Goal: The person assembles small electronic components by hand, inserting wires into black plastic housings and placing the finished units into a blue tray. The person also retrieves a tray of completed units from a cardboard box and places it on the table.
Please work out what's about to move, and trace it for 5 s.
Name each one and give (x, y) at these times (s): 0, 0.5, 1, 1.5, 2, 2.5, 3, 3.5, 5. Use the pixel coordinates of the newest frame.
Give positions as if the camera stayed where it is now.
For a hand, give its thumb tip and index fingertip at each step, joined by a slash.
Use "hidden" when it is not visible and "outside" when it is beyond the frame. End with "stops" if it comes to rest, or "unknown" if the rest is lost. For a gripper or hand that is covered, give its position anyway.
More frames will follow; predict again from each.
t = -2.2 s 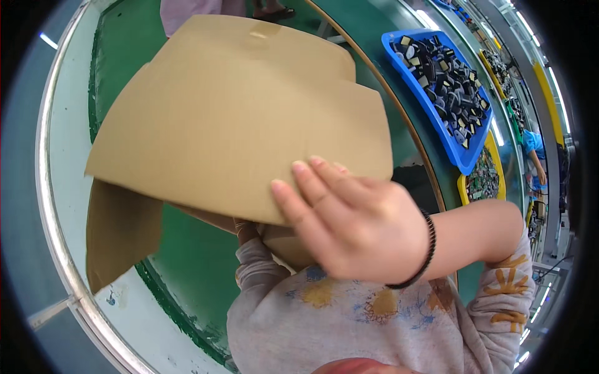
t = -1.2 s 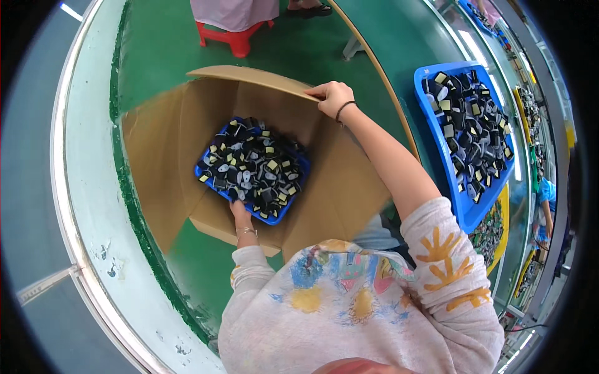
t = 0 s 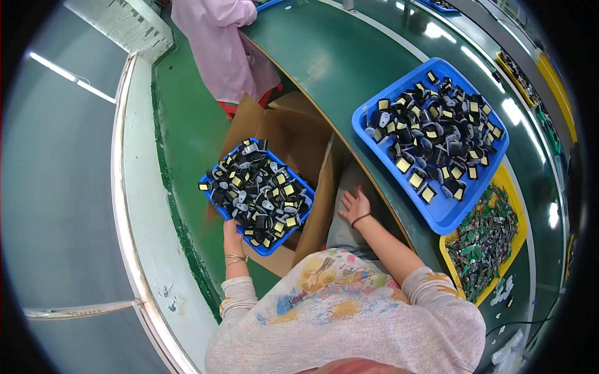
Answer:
small blue tray: (257, 197) (242, 169) (247, 158) (239, 139) (311, 87) (414, 96) (433, 91) (433, 85) (434, 97)
pile of black plastic housings: (256, 194) (240, 165) (244, 155) (236, 136) (313, 84) (426, 95) (448, 101) (448, 98) (447, 114)
left hand: (238, 221)/(237, 213) (216, 195)/(215, 190) (213, 189)/(214, 182) (201, 163)/(203, 159) (260, 69)/(268, 74) (370, 53)/(374, 54) (401, 47)/(402, 47) (413, 40)/(416, 41) (388, 92)/(390, 67)
right hand: (358, 185)/(353, 185) (330, 200)/(323, 199) (290, 176)/(292, 161) (279, 181)/(282, 155) (339, 168)/(352, 138) (422, 175)/(418, 162) (394, 176)/(401, 152) (401, 165)/(398, 156) (416, 49)/(415, 42)

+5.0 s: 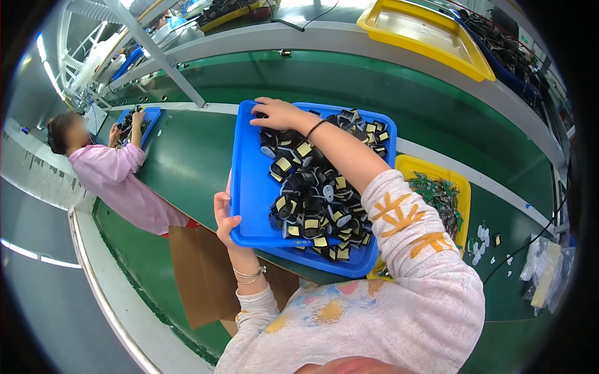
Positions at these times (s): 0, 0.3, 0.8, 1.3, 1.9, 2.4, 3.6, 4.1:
small blue tray: (279, 182) (275, 175) (271, 166) (274, 167) (263, 162) (282, 142) (205, 290) (244, 294)
pile of black plastic housings: (301, 182) (301, 180) (302, 170) (305, 170) (314, 170) (321, 169) hidden hidden
left hand: (236, 219)/(227, 193) (230, 212)/(220, 189) (221, 196)/(209, 191) (249, 231)/(242, 207) (286, 214)/(275, 207) (291, 202)/(277, 196) (217, 317)/(210, 320) (231, 318)/(225, 317)
right hand: (253, 126)/(251, 114) (285, 130)/(280, 119) (327, 123)/(324, 119) (300, 96)/(300, 95) (327, 105)/(319, 105) (332, 104)/(330, 101) (431, 184)/(422, 169) (472, 271)/(468, 250)

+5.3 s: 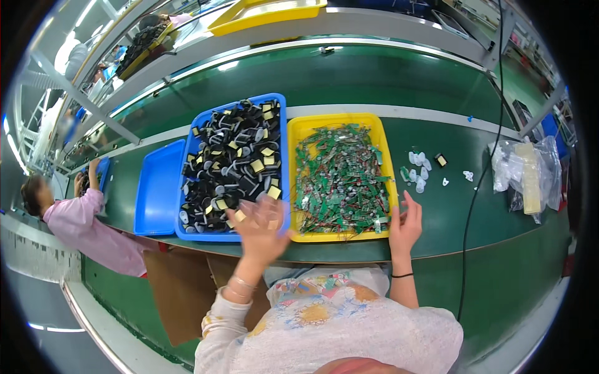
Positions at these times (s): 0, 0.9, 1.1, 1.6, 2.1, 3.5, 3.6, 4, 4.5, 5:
black power cable: (479, 182) (479, 182) (479, 182) (479, 182) (525, 171) (441, 114) (444, 126) (445, 181) (487, 194) (466, 164)
black housing with grey cap: hidden hidden hidden (245, 139) (242, 134) (183, 174) (184, 174) (200, 165) (268, 163) (324, 140)
left hand: (269, 221)/(260, 203) (289, 168)/(285, 142) (259, 143)/(263, 129) (249, 149)/(244, 135) (246, 142)/(238, 131) (187, 174)/(178, 170) (187, 173)/(179, 167) (204, 163)/(200, 158) (253, 164)/(261, 159) (320, 144)/(321, 136)
right hand: (397, 208)/(407, 193) (401, 191)/(403, 198) (405, 191)/(406, 193) (497, 203)/(504, 202) (510, 121)/(526, 115) unknown

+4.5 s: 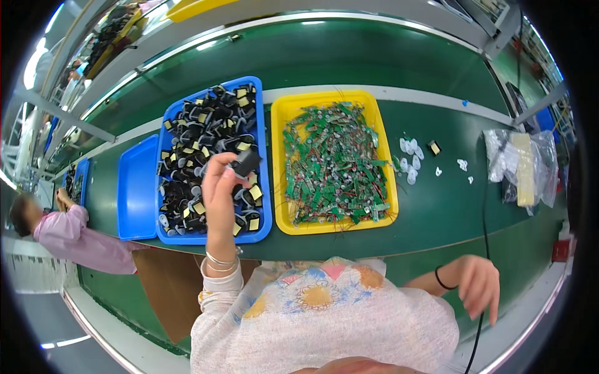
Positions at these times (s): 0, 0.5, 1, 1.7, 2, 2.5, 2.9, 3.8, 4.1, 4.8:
black power cable: (485, 192) (461, 154) stops
black housing with grey cap: (245, 164) (309, 130) (311, 145) (323, 148) (313, 143) (316, 145) (315, 145) (311, 148) (314, 146) (302, 153)
green circuit board with wires: hidden hidden (352, 141) (342, 155) (333, 154) (330, 154) (327, 162) (323, 167) (323, 159) (311, 166)
left hand: (228, 167)/(237, 160) (305, 136)/(305, 125) (318, 159)/(308, 145) (324, 170)/(318, 154) (319, 164)/(310, 149) (319, 163)/(312, 149) (314, 163)/(308, 150) (312, 163)/(305, 153) (318, 166)/(308, 152) (312, 170)/(296, 162)
right hand: (484, 305)/(490, 315) (358, 167)/(359, 153) (342, 148)/(348, 137) (325, 163)/(333, 155) (323, 167)/(326, 151) (321, 163)/(326, 147) (319, 167)/(323, 154) (315, 167)/(318, 158) (318, 163)/(320, 156) (315, 171)/(312, 160)

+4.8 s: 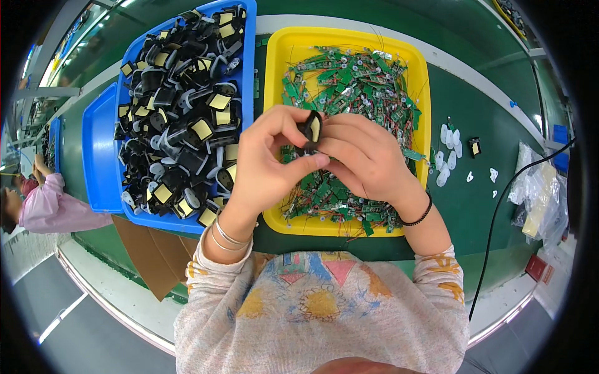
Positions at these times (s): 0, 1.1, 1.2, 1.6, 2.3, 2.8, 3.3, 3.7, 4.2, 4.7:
black housing with grey cap: (312, 131) (330, 134) (331, 132) (331, 131) (339, 125) (330, 140) (256, 103) outside outside outside
green circuit board with wires: (323, 152) (352, 143) (355, 141) (353, 141) (351, 148) (334, 159) (280, 123) (341, 1) outside outside
black housing with grey cap: hidden hidden hidden hidden hidden hidden hidden (167, 97) (142, 97) (313, 89)
left hand: (323, 160)/(300, 145) (325, 141)/(318, 107) (326, 141)/(319, 107) (328, 139)/(320, 107) (330, 147)/(323, 106) (320, 152)/(322, 112) (287, 162)/(276, 105) (178, 102)/(158, 96) (161, 95)/(158, 76) (304, 86)/(320, 71)
right hand: (326, 160)/(327, 146) (350, 138)/(350, 131) (353, 134)/(352, 130) (350, 136)/(349, 130) (338, 147)/(341, 142) (332, 155)/(339, 149) (353, 128)/(353, 117) (354, 12)/(355, 5) (376, 78)/(372, 63) (366, 80)/(369, 64)

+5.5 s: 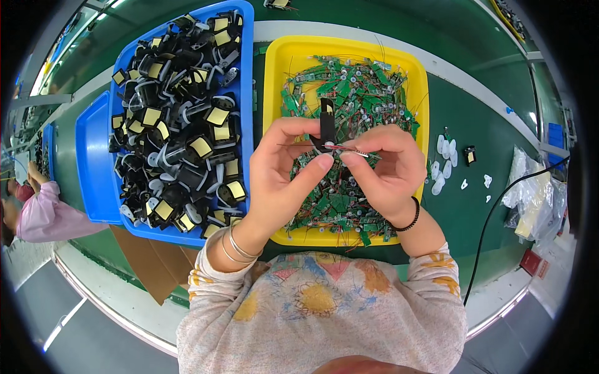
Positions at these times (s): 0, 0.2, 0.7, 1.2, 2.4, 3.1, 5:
black housing with grey cap: (326, 126) (326, 125) (327, 135) (333, 136) (323, 144) (326, 139) (327, 157)
green circuit board with wires: (360, 154) (360, 150) (345, 161) (346, 159) (338, 162) (340, 152) (323, 172)
left hand: (328, 162)/(319, 128) (330, 161)/(320, 127) (322, 160)/(319, 137) (327, 167)/(327, 138) (320, 148)/(317, 117) (327, 157)/(317, 115) (316, 173)/(335, 143)
right hand: (344, 154)/(361, 145) (345, 153)/(362, 143) (335, 165)/(350, 153) (335, 166)/(344, 149) (343, 162)/(347, 152) (347, 153)/(349, 142) (327, 179)/(335, 173)

